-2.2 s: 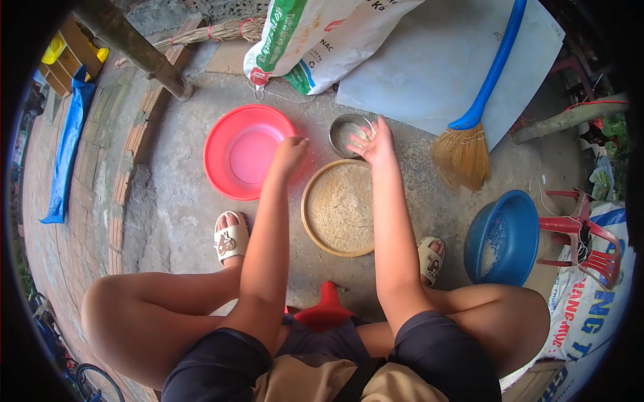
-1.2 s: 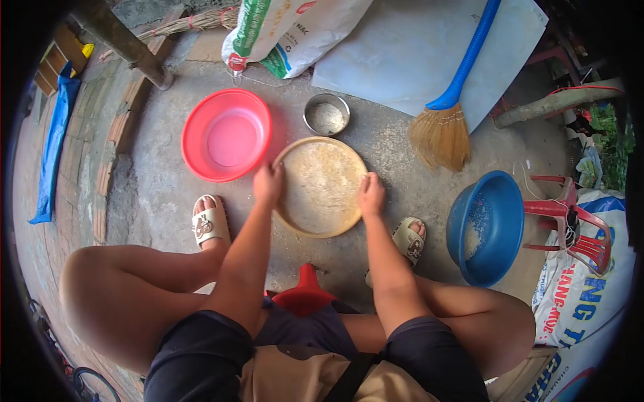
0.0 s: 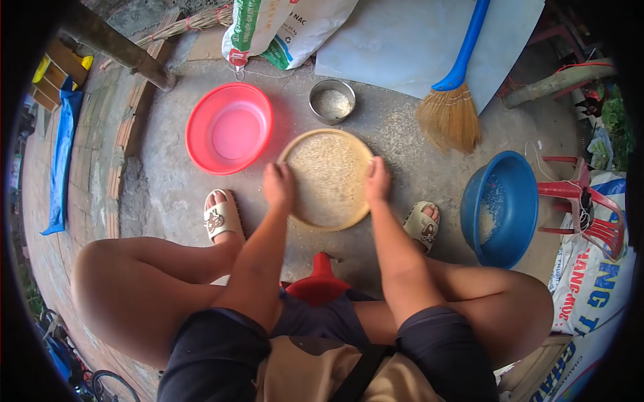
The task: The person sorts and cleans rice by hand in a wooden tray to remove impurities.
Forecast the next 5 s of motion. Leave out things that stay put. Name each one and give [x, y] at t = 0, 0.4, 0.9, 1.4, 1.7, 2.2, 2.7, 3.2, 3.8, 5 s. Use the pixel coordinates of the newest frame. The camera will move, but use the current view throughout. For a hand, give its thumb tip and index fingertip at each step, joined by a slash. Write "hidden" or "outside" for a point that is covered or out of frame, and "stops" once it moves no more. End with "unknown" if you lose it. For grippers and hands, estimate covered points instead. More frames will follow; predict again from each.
round woven bamboo tray of rice: [328, 180] [310, 181] [331, 176] [344, 175] [320, 171] stops
left hand: [286, 164]/[281, 171] [271, 165]/[267, 173] [289, 158]/[283, 163] [302, 152]/[295, 155] [279, 152]/[273, 150] [308, 146]/[306, 138] [335, 166]/[334, 156] [326, 163]/[323, 160] [331, 144]/[328, 135] [309, 127]/[308, 126]
right hand: [373, 162]/[375, 162] [357, 164]/[361, 162] [377, 165]/[379, 164] [388, 166]/[389, 166] [364, 160]/[368, 155] [364, 160]/[369, 157] [367, 149]/[373, 144] [345, 140]/[341, 140] [364, 133]/[352, 133] [345, 121]/[335, 120]

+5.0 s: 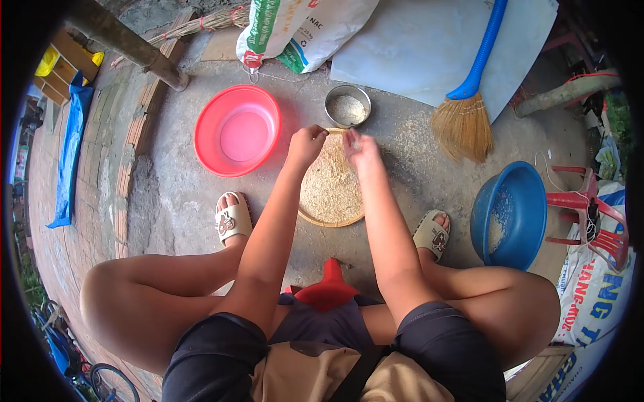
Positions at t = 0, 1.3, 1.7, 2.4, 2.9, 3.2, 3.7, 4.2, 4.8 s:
left hand: [325, 133]/[324, 132] [294, 137]/[304, 137] [295, 139]/[304, 139] [206, 134]/[214, 128] [216, 121]/[217, 121] [271, 136]/[269, 121] [273, 127]/[272, 119] [307, 136]/[306, 134] [294, 148]/[304, 147]
right hand: [360, 128]/[350, 127] [347, 157]/[353, 148] [312, 142]/[313, 136] [210, 139]/[207, 134] [225, 109]/[206, 118] [290, 112]/[279, 109] [349, 109]/[354, 115] [329, 174]/[328, 168] [353, 162]/[358, 152]

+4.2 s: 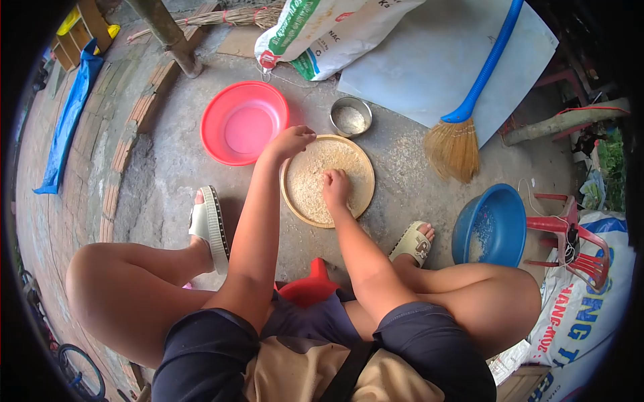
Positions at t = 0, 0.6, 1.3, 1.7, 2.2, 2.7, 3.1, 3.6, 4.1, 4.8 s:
left hand: [314, 136]/[312, 135] [297, 148]/[306, 148] [301, 146]/[310, 148] [298, 147]/[307, 149] [302, 143]/[311, 145] [298, 147]/[308, 149] [301, 145]/[312, 146] [296, 148]/[304, 149] [297, 145]/[306, 147] [305, 145]/[314, 146]
right hand: [326, 176]/[326, 170] [349, 168]/[355, 160] [327, 156]/[331, 150] [326, 174]/[330, 170] [326, 152]/[330, 148] [331, 164]/[331, 162] [329, 153]/[332, 149] [322, 167]/[321, 165] [321, 166]/[325, 160] [317, 149]/[317, 146]

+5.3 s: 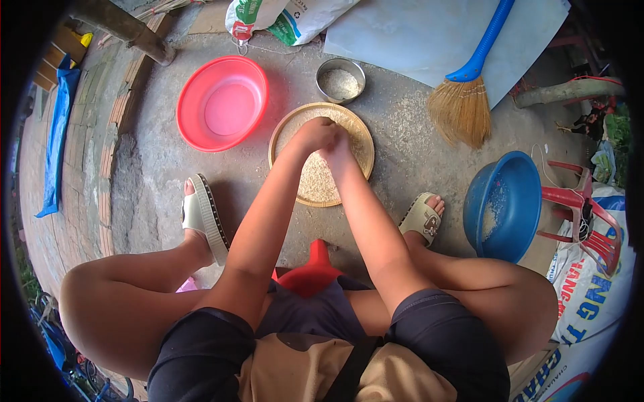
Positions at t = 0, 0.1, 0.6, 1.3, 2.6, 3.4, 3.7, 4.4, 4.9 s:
left hand: [333, 124]/[332, 126] [329, 121]/[327, 120] [288, 121]/[286, 121] [328, 161]/[327, 159] [347, 139]/[346, 133] [337, 154]/[341, 149] [355, 138]/[356, 129] [333, 141]/[334, 137] [322, 115]/[322, 109]
right hand: [333, 122]/[325, 118] [337, 121]/[330, 116] [365, 117]/[364, 117] [363, 130]/[363, 128] [361, 127]/[349, 127] [367, 126]/[356, 127] [360, 123]/[349, 121] [361, 128]/[350, 124] [376, 87]/[357, 86]

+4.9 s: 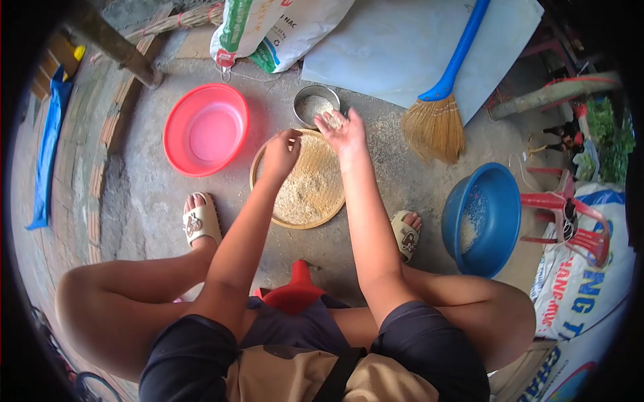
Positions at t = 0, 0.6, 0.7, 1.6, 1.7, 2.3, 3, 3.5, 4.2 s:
round woven bamboo tray of rice: [299, 179] [301, 179] [301, 180] [339, 188] [320, 182] [332, 188] [303, 184] stops
left hand: [299, 141]/[298, 135] [256, 168]/[250, 166] [258, 167]/[252, 165] [296, 166]/[290, 160] [276, 162]/[271, 156] [289, 168]/[286, 163] [263, 168]/[259, 156] [330, 194]/[335, 180] [315, 149]/[317, 144]
right hand: [350, 112]/[332, 112] [343, 161]/[350, 159] [345, 166]/[350, 161] [382, 181]/[385, 177] [367, 176]/[369, 172] [377, 179]/[379, 177] [350, 173]/[353, 170] [350, 172]/[353, 170] [316, 136]/[303, 135]

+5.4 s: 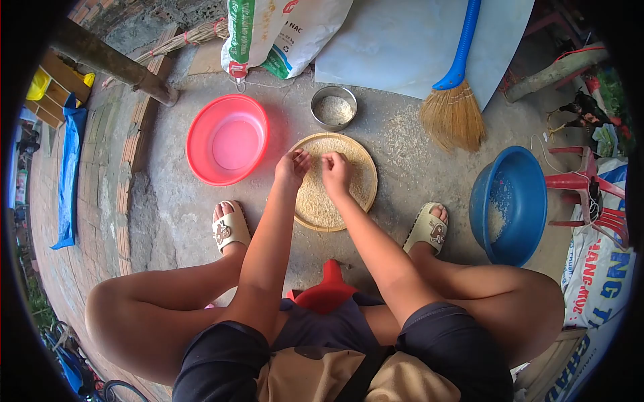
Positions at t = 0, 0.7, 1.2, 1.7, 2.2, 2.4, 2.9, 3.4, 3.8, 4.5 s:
left hand: [293, 151]/[301, 148] [296, 153]/[305, 152] [292, 148]/[302, 146] [299, 151]/[307, 150] [354, 145]/[352, 142] [334, 139]/[335, 136] [339, 170]/[339, 156] [323, 150]/[322, 146] [319, 151]/[317, 140] [314, 173]/[311, 154]
right hand: [324, 159]/[323, 156] [351, 159]/[352, 156] [319, 151]/[325, 143] [309, 156]/[307, 153] [355, 133]/[341, 131] [352, 134]/[342, 133] [353, 144]/[344, 145] [350, 143]/[340, 144] [358, 139]/[348, 136] [366, 102]/[357, 110]

